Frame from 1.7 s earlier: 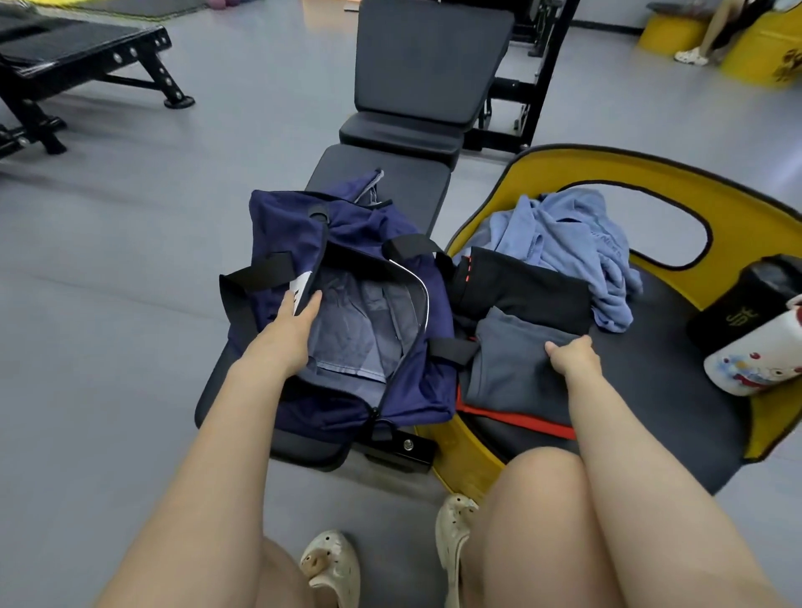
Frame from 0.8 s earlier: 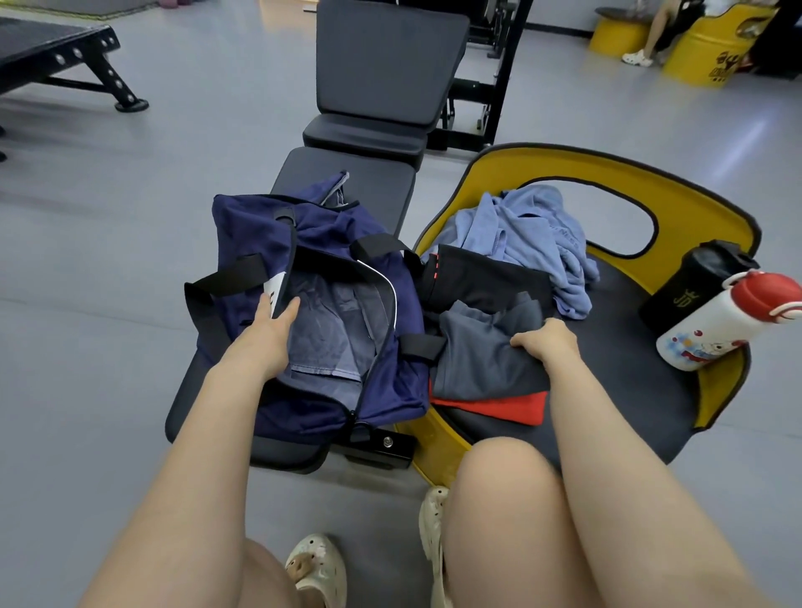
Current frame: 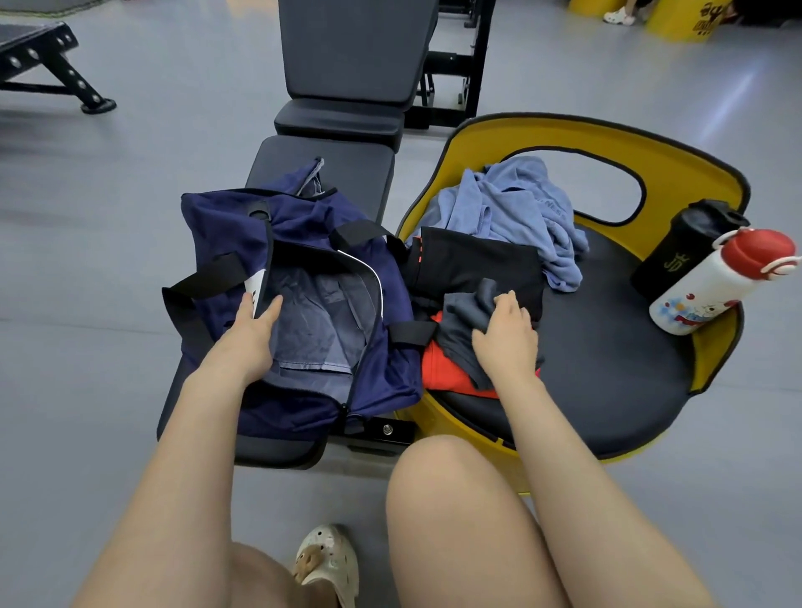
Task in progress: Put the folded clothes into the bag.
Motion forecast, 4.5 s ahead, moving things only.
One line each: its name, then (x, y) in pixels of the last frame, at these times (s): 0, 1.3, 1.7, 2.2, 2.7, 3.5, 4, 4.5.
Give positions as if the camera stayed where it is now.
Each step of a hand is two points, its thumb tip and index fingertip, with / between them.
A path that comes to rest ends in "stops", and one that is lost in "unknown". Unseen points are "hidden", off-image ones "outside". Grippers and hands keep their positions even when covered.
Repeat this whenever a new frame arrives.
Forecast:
navy duffel bag: (298, 307) (293, 308) (281, 305) (282, 303) (282, 302) (281, 304) (280, 302) (277, 297)
folded gray garment: (474, 328) (474, 279) (317, 284) (302, 323) (322, 328) (304, 346) (306, 338) (308, 346)
left hand: (244, 353)/(273, 290) (228, 346)/(245, 270) (221, 348)/(235, 265) (210, 350)/(225, 269) (213, 351)/(224, 272) (198, 361)/(220, 275) (190, 357)/(214, 269) (180, 340)/(188, 241)
right hand: (478, 328)/(498, 299) (465, 293)/(478, 263) (309, 300)/(329, 285) (280, 322)/(314, 276) (320, 385)/(280, 343) (265, 352)/(259, 344) (289, 382)/(263, 375) (347, 241)/(341, 245)

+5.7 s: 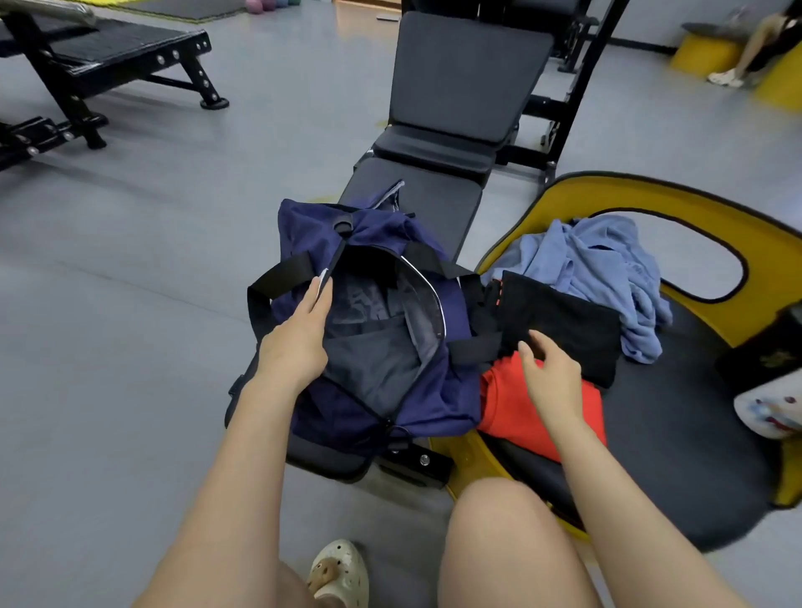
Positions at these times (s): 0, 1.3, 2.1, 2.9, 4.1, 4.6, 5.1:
folded red garment: (533, 407) (533, 411) (551, 401) (544, 414) (358, 331) (357, 355) (359, 353)
left hand: (294, 349)/(327, 274) (308, 350)/(343, 278) (310, 349)/(346, 279) (314, 351)/(350, 281) (287, 361)/(317, 282) (289, 361)/(318, 278) (291, 355)/(326, 274)
right hand: (522, 344)/(531, 332) (567, 407)/(587, 396) (594, 413)/(595, 393) (498, 435)/(548, 397) (362, 346)/(385, 302) (363, 374)/(360, 313) (361, 359)/(366, 323)

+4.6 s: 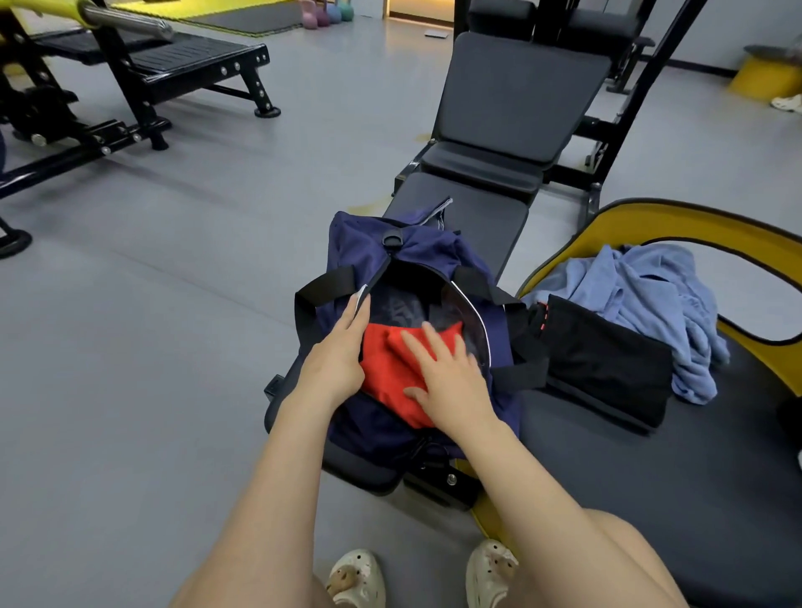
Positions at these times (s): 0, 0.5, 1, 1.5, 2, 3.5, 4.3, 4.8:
folded red garment: (403, 370) (403, 368) (405, 360) (404, 362) (413, 364) (419, 366) (438, 385) (438, 385)
left hand: (334, 369)/(368, 289) (337, 363)/(376, 287) (457, 415)/(444, 342) (444, 410)/(449, 344) (447, 414)/(472, 367) (350, 377)/(371, 300) (381, 361)/(404, 303) (408, 359)/(415, 313)
right hand: (404, 388)/(405, 327) (401, 373)/(408, 337) (485, 351)/(484, 354) (496, 350)/(488, 358) (492, 346)/(485, 360) (373, 391)/(354, 370) (465, 329)/(462, 301) (579, 334)/(595, 320)

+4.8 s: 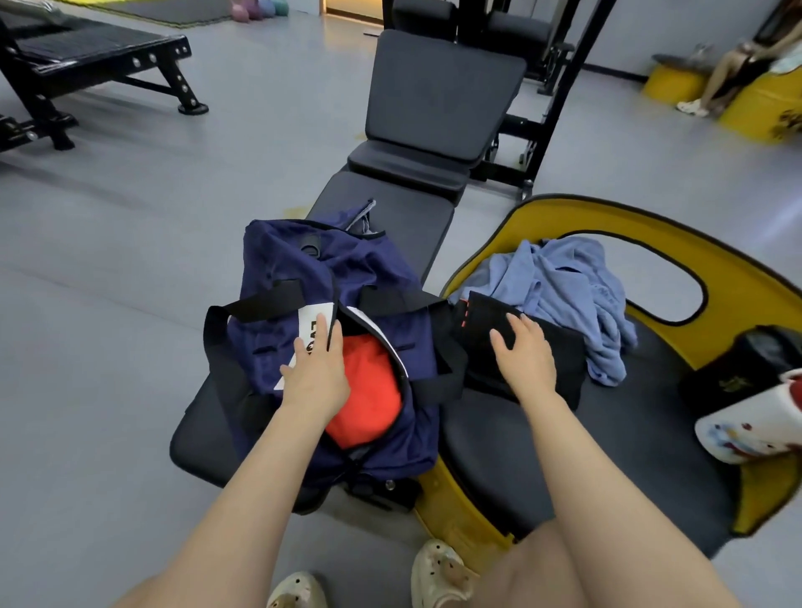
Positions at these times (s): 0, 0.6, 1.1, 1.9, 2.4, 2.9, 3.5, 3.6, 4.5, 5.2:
black garment with red marks: (520, 349) (521, 359) (515, 356) (519, 359) (516, 372) (536, 400) (565, 399) (571, 398) (534, 391) (537, 383)
left hand: (325, 368)/(332, 319) (337, 365)/(341, 319) (337, 365)/(340, 321) (338, 367)/(343, 322) (339, 368)/(343, 323) (329, 378)/(342, 326) (334, 377)/(344, 327) (334, 377)/(344, 326) (322, 375)/(340, 322) (306, 374)/(334, 316)
right hand: (496, 329)/(512, 314) (483, 347)/(491, 335) (520, 338)/(538, 327) (546, 369)/(587, 389) (538, 395)/(568, 409) (575, 430)/(585, 430) (619, 408)/(631, 407) (629, 402)/(645, 395) (489, 411)/(518, 370) (494, 389)/(531, 370)

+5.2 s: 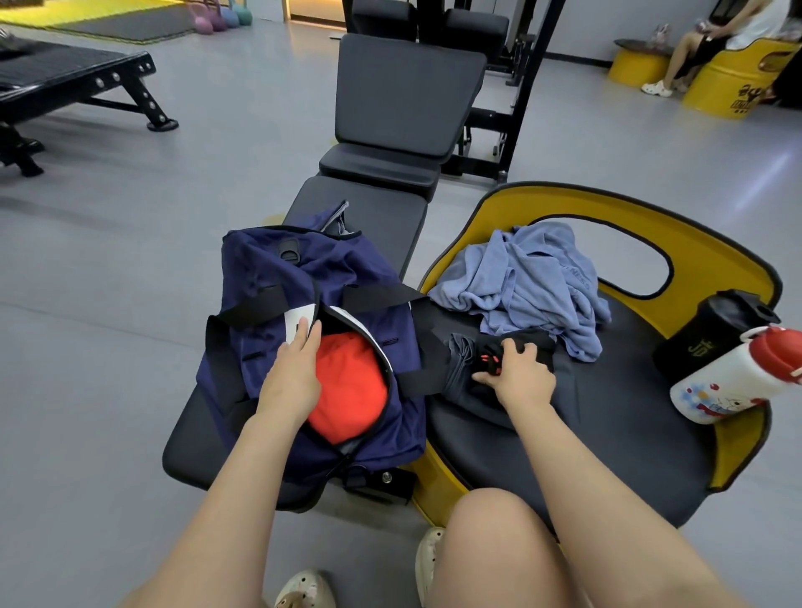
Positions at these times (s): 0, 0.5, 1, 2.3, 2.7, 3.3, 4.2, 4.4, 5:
navy duffel bag: (318, 351) (318, 351) (314, 353) (305, 348) (303, 350) (303, 345) (320, 344) stops
black garment with red marks: (514, 364) (514, 359) (480, 322) (330, 368) (347, 360) (347, 354) (333, 363) (322, 365) (325, 371)
left hand: (291, 375)/(313, 316) (274, 382)/(292, 312) (263, 409)/(268, 323) (252, 416)/(246, 324) (250, 411)/(241, 319) (251, 399)/(243, 304) (356, 390)/(359, 336) (334, 380)/(360, 329) (364, 363)/(367, 337)
right hand: (476, 373)/(509, 352) (492, 376)/(504, 350) (482, 336)/(493, 314) (310, 421)/(325, 371) (314, 433)/(300, 375) (282, 422)/(255, 396) (387, 360)/(376, 356) (404, 346)/(393, 355) (414, 345)/(419, 361)

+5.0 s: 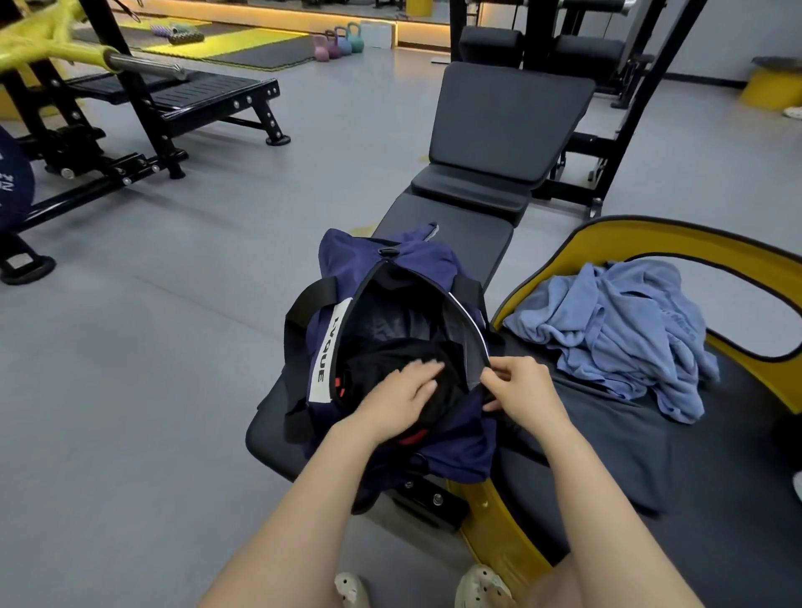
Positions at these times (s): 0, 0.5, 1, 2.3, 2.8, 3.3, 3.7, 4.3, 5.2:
black garment with red marks: (395, 382) (402, 385) (403, 382) (403, 393) (411, 393) stops
folded dark gray pants: (608, 439) (608, 439) (608, 439) (608, 439) (608, 439) (608, 439) (593, 431) (603, 438) (591, 425)
left hand: (436, 382)/(441, 357) (447, 406)/(461, 378) (330, 368)/(337, 324) (338, 400)/(363, 340) (351, 400)/(377, 346) (361, 395)/(382, 348) (362, 394)/(384, 346) (363, 394)/(385, 348) (357, 398)/(384, 348)
right hand: (487, 373)/(491, 389) (488, 370)/(488, 376) (375, 398)/(352, 378) (379, 394)/(376, 370) (489, 361)/(489, 324) (578, 406)/(590, 383) (599, 445)/(670, 429) (639, 449)/(655, 452) (522, 417)/(586, 395)

